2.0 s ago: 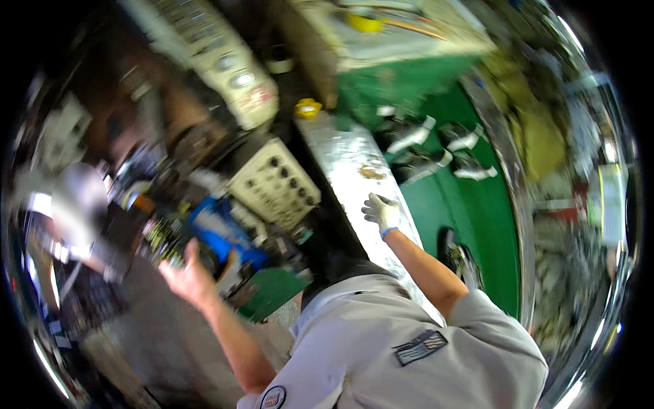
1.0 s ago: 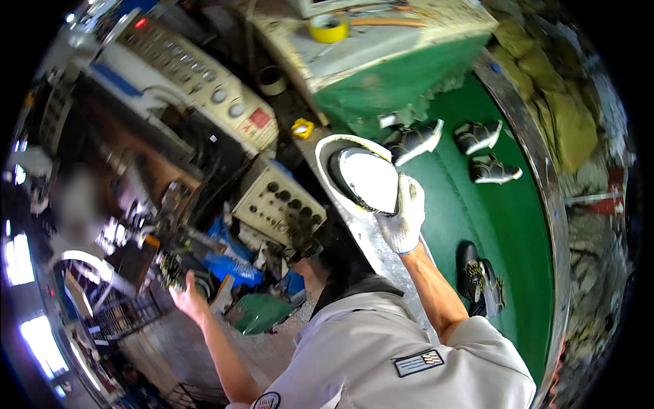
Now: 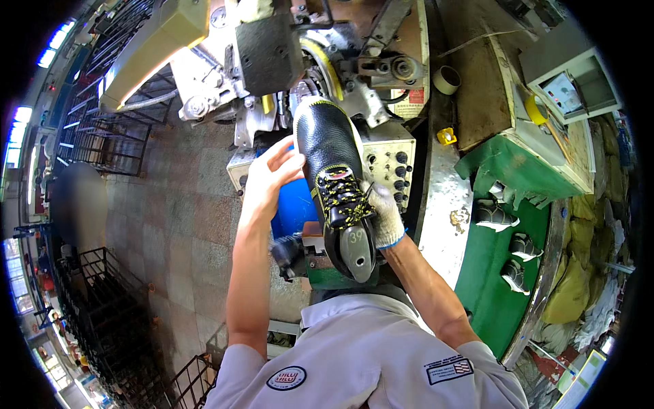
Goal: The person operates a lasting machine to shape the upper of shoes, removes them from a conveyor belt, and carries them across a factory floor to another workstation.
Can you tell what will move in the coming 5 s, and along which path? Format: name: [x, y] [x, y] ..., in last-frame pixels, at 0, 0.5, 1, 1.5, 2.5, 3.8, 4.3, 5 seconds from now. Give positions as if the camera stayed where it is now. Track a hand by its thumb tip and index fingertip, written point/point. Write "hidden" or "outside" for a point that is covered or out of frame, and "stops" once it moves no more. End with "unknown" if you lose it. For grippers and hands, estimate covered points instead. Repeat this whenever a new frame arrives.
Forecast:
black shoe with yellow laces: [288, 253] [288, 253] [288, 253] [288, 253] [288, 253] [299, 271] [323, 351] [477, 314]
black shoe with yellow laces: [334, 184] [309, 147] [306, 148] [311, 145] [298, 257] stops
left hand: [297, 161]/[294, 142] [282, 130]/[274, 122] [280, 143]/[304, 143] [286, 139]/[312, 142] [302, 180]/[302, 180] [311, 244]/[295, 234] [296, 297]/[295, 244] [466, 247]/[453, 246]
right hand: [364, 184]/[346, 173] [330, 142]/[323, 129] [328, 137]/[335, 120] [334, 134]/[336, 128] [367, 151]/[360, 148] [406, 223]/[409, 209] [359, 266]/[319, 218] [479, 287]/[470, 293]

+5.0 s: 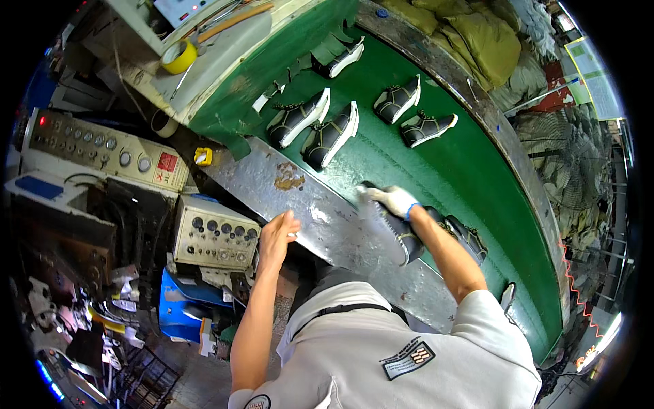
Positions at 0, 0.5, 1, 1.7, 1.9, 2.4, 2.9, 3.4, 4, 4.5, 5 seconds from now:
black shoe with yellow laces: [389, 225] [424, 232] hidden hidden hidden hidden hidden hidden hidden hidden hidden
black shoe with yellow laces: [204, 317] [204, 317] [204, 317] [204, 317] [204, 317] [204, 317] [204, 317] [204, 317] [234, 304] [224, 329] [187, 391]
black shoe with yellow laces: [329, 138] [335, 135] [187, 293] [141, 328] [142, 329] [140, 328] [139, 331] [144, 329] [147, 334] stops
left hand: [289, 214]/[293, 218] [271, 264]/[272, 260] [171, 284]/[176, 279] [151, 326]/[152, 317] [153, 328]/[157, 312] [151, 324]/[158, 309] [150, 326]/[157, 310] [158, 321]/[164, 308] [242, 300]/[230, 304] [242, 323]/[232, 334] [230, 393]/[208, 404]
right hand: [368, 196]/[377, 201] [323, 141]/[334, 138] [212, 264]/[207, 271] [141, 304]/[144, 301] [144, 305]/[147, 300] [143, 298]/[148, 303] [146, 297]/[153, 305] [147, 297]/[154, 299] [199, 268]/[204, 250] [182, 304]/[182, 278] [186, 385]/[177, 363]

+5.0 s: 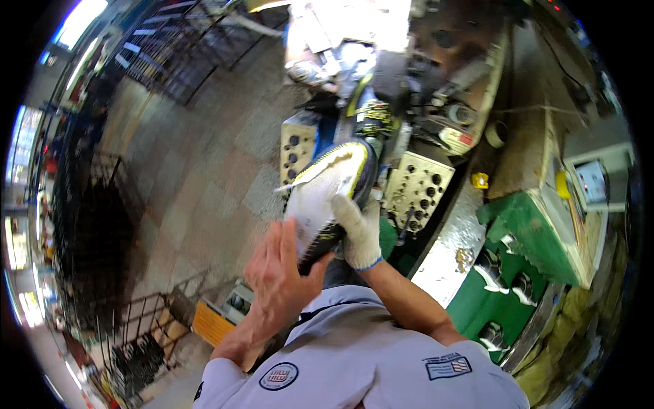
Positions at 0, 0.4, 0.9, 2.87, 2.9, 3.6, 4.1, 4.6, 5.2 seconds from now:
black shoe with yellow laces: [329, 199] [456, 258] [446, 333] [436, 345] stops
black shoe with yellow laces: [374, 118] [374, 118] [374, 118] [374, 118] [374, 118] [374, 118] [374, 118] [374, 118] [311, 182]
black shoe with yellow laces: [490, 272] [490, 272] [490, 272] [374, 130] [372, 130] [370, 128] [370, 132] stops
left hand: [316, 256]/[295, 226] [458, 234]/[455, 225] [435, 303]/[440, 289] [350, 118]/[364, 125] [350, 118]/[368, 128] [348, 116]/[370, 126] [348, 120]/[369, 131] [340, 186]/[328, 176] [324, 213]/[308, 190]
right hand: [341, 200]/[345, 173] [479, 246]/[469, 217] [471, 313]/[466, 320] [393, 123]/[383, 124] [393, 123]/[384, 124] [393, 120]/[383, 121] [392, 123]/[378, 129] [426, 172]/[418, 168] [422, 215]/[428, 206]

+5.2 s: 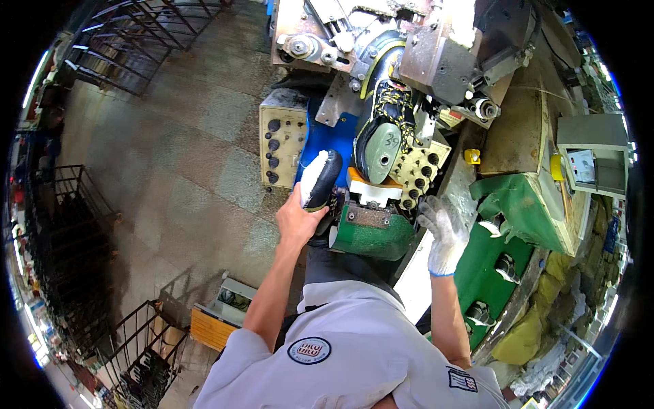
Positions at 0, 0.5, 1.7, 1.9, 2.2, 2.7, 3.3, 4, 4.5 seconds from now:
black shoe with yellow laces: [320, 184] [558, 308] [507, 311] [499, 311] [487, 313] [439, 342] [428, 349] stops
black shoe with yellow laces: [463, 336] [463, 336] [463, 336] [463, 336] [463, 336] [463, 336] [471, 340] [508, 310] [497, 285]
left hand: [325, 207]/[303, 181] [451, 205]/[441, 187] [497, 291]/[483, 287] [487, 287]/[480, 283] [494, 275]/[482, 273] [430, 262]/[423, 258] [457, 294]/[456, 285] [533, 305]/[526, 300] [519, 274]/[517, 276]
right hand: [442, 212]/[442, 197] [462, 238]/[455, 204] [473, 296]/[465, 283] [475, 305]/[471, 280] [480, 291]/[473, 278] [455, 323]/[444, 331] [460, 335]/[461, 344] [478, 325]/[498, 328] [476, 312]/[501, 302]

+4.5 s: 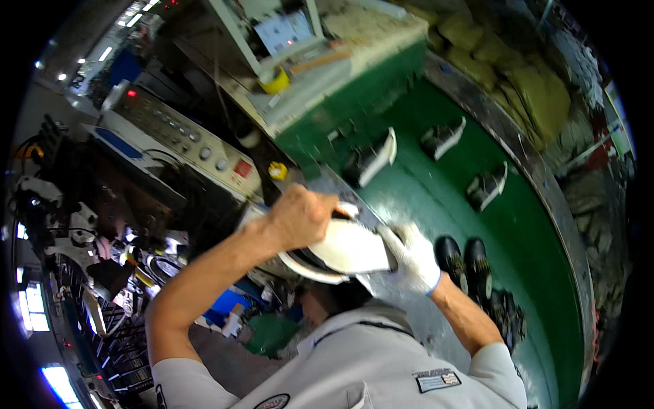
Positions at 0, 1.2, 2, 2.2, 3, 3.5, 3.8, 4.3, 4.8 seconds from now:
black shoe with yellow laces: [332, 248] [370, 211] [366, 244] [375, 243] [348, 268] stops
black shoe with yellow laces: [486, 186] [486, 186] [497, 197] [486, 187] [269, 254] [264, 263] [277, 265] [315, 252] [380, 236]
left hand: [328, 211]/[332, 213] [381, 244]/[361, 222] [367, 265]/[358, 237] [375, 243]/[361, 227] [234, 241]/[242, 252] [230, 231]/[234, 232] [246, 227]/[247, 228] [294, 220]/[288, 206] [367, 210]/[359, 195]
right hand: [384, 266]/[383, 229] [359, 257]/[376, 242] [478, 202]/[483, 210] [464, 220]/[489, 214] [340, 268]/[352, 240] [327, 280]/[342, 250] [337, 282]/[353, 254] [348, 279]/[377, 246] [372, 277]/[406, 253]

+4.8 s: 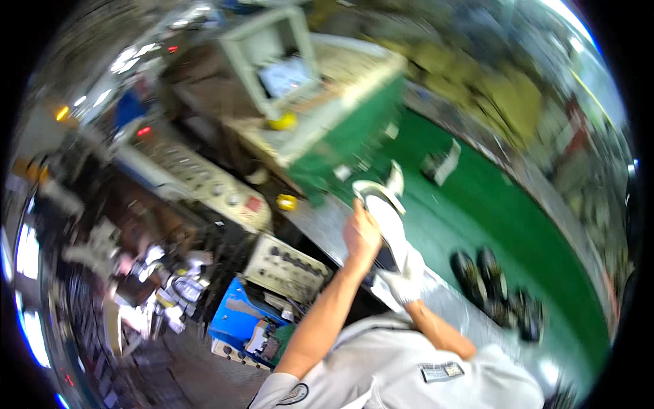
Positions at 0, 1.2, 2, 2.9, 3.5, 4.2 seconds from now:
black shoe with yellow laces: [382, 225] [378, 243] [374, 249] stops
black shoe with yellow laces: [440, 164] [443, 166] [379, 186] [303, 283] [314, 278] [363, 258]
left hand: [368, 212]/[360, 202] [372, 269]/[359, 254] [364, 195]/[366, 205] [251, 255]/[255, 258] [257, 239]/[269, 245] [295, 243]/[308, 247]
right hand: [382, 271]/[407, 246] [435, 173]/[444, 182] [395, 224]/[411, 194] [326, 283]/[304, 277] [334, 275]/[319, 277] [365, 265]/[362, 262]

